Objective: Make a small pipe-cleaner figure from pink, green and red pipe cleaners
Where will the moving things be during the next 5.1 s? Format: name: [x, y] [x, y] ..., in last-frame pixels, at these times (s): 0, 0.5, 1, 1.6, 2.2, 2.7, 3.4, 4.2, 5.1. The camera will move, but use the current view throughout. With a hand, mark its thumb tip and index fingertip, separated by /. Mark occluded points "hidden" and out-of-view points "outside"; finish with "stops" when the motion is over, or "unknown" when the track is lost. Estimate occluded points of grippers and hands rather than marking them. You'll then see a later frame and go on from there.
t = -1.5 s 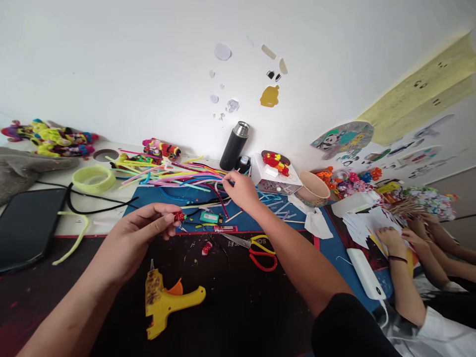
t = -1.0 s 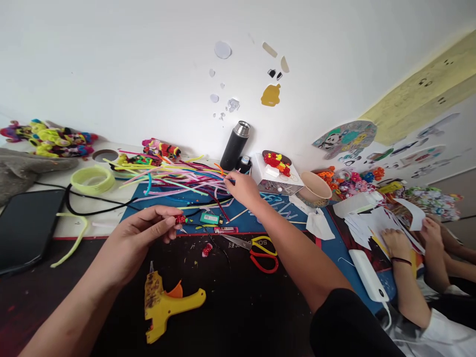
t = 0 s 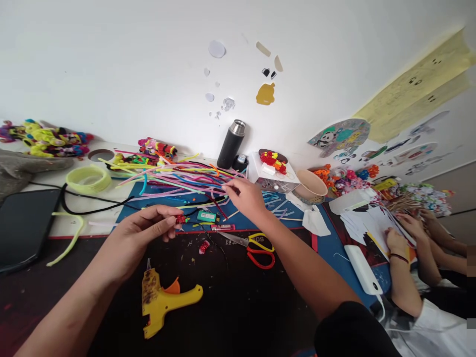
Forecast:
small red pipe-cleaner piece: [180, 219] [182, 221] [184, 224] [186, 226] [188, 228] [189, 228] [191, 231] [220, 204] [208, 177]
left hand: [179, 217]/[179, 214] [181, 218]/[181, 215] [182, 220]/[185, 217] [185, 223]/[188, 220] [187, 224]/[190, 221] [189, 225]/[191, 223] [191, 226]/[195, 226] [218, 204]/[213, 203] [209, 172]/[207, 172]
right hand: [225, 186]/[224, 189] [217, 204]/[217, 205] [218, 192]/[215, 184] [219, 187]/[218, 187] [216, 189]/[214, 191] [215, 189]/[213, 191] [210, 187]/[208, 188] [217, 194]/[217, 195] [244, 181]/[245, 185]

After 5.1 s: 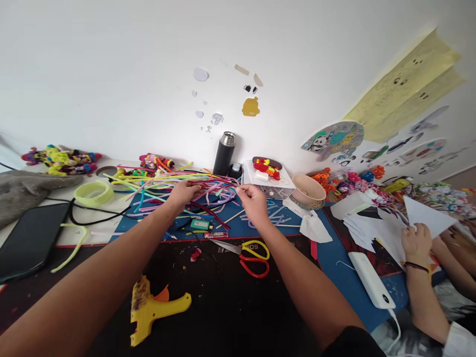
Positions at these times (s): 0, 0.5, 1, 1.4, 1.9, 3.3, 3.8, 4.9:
small red pipe-cleaner piece: [203, 186] [198, 181] [187, 200] [179, 204] [172, 219] [172, 235] [176, 234] [189, 246]
dark red pipe cleaner: [223, 184] [228, 182] [204, 186] [198, 217] [192, 223] [187, 257] [193, 253] [202, 258]
left hand: [204, 181]/[203, 181] [203, 180]/[199, 181] [186, 198]/[185, 196] [177, 203]/[181, 199] [172, 219]/[172, 212] [174, 232]/[174, 228] [179, 233]/[177, 232] [189, 245]/[186, 248]
right hand: [233, 188]/[235, 192] [244, 192]/[245, 196] [219, 204]/[223, 209] [203, 227]/[210, 232] [211, 237]/[215, 241] [197, 286]/[201, 288] [194, 261]/[192, 269] [206, 264]/[212, 276]

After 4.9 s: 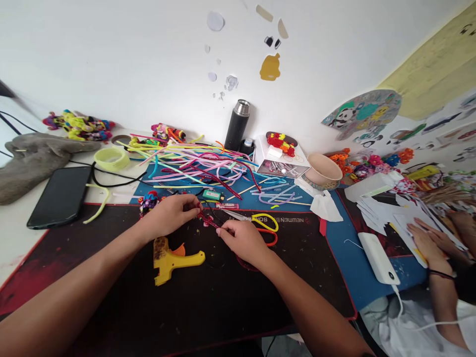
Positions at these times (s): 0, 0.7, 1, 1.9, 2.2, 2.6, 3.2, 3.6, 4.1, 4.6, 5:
small red pipe-cleaner piece: [202, 211] [183, 203] [154, 198] [198, 197] [213, 209] [226, 213] [227, 205] [239, 203] stops
dark red pipe cleaner: [213, 224] [210, 209] [221, 182] [227, 181] stops
bunch of multicolored pipe cleaners: [198, 165] [198, 165] [198, 165] [198, 165] [198, 165] [198, 165] [198, 165] [197, 160] [193, 139] [193, 156] [195, 153]
left hand: [202, 211]/[199, 213] [184, 197]/[189, 196] [153, 191]/[160, 192] [203, 191]/[201, 194] [217, 201]/[214, 206] [230, 211]/[228, 214] [228, 204]/[228, 204] [213, 162]/[218, 143] [208, 140]/[215, 138] [206, 183]/[209, 179] [203, 155]/[209, 139]
right hand: [217, 229]/[223, 240] [221, 215]/[224, 225] [226, 189]/[228, 198] [246, 186]/[242, 184] [246, 204]/[241, 207] [227, 217]/[226, 221] [227, 204]/[226, 211] [243, 199]/[240, 210] stops

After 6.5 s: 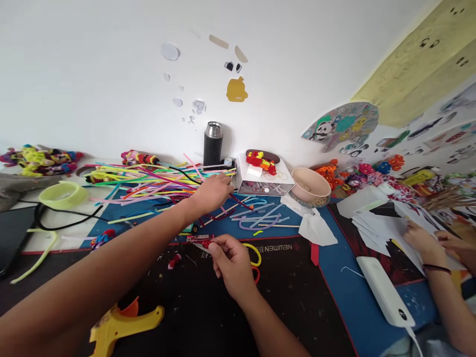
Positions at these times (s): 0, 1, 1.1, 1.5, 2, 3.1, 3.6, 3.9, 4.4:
small red pipe-cleaner piece: [206, 243] [196, 254] [195, 255] [194, 256] [194, 257] [193, 256] [191, 258] stops
bunch of multicolored pipe cleaners: [160, 184] [168, 182] [170, 181] [166, 192] [160, 200] [174, 185] [175, 186] stops
left hand: [230, 193]/[228, 196] [186, 179]/[193, 168] [178, 176]/[185, 161] [178, 197]/[186, 199] [172, 212]/[184, 212] [178, 175]/[185, 164] unknown
right hand: [209, 240]/[210, 249] [199, 252]/[199, 259] [197, 252]/[198, 260] [196, 252]/[196, 260] [196, 253]/[195, 262] [194, 253]/[197, 262] [193, 255]/[195, 263] [191, 257]/[192, 265] [191, 259]/[192, 267]

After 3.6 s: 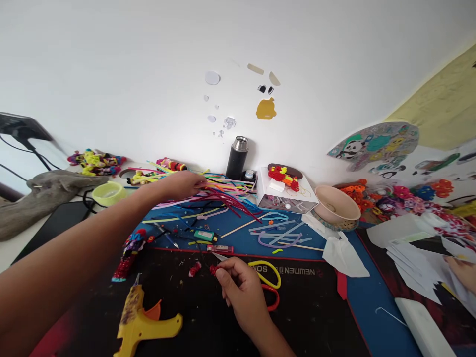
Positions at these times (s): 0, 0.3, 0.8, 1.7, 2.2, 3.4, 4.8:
right hand: [216, 266]/[215, 274] [214, 268]/[212, 276] [213, 270]/[211, 277] [216, 270]/[214, 276] [218, 270]/[215, 275] [216, 270]/[212, 277] [212, 273]/[209, 282]

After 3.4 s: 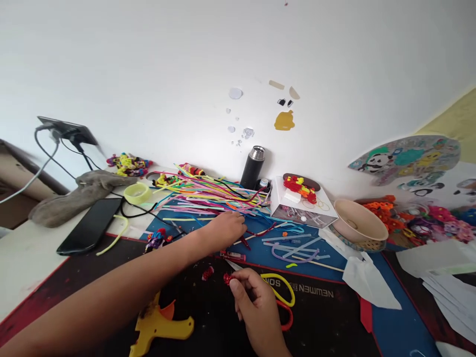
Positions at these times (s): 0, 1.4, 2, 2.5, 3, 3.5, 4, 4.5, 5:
small red pipe-cleaner piece: [228, 279] [223, 281] [221, 284] [220, 284] [218, 286] [216, 288] stops
left hand: [238, 231]/[239, 235] [205, 208]/[216, 206] [214, 206]/[214, 208] [207, 212]/[211, 211] [209, 192]/[210, 193] [205, 187]/[205, 189] [209, 194]/[211, 195] [211, 199]/[214, 200] [216, 209]/[214, 210]
right hand: [230, 276]/[225, 283] [226, 279]/[221, 288] [222, 281]/[220, 289] [222, 282]/[220, 289] [220, 286]/[217, 291] [218, 290]/[215, 294] stops

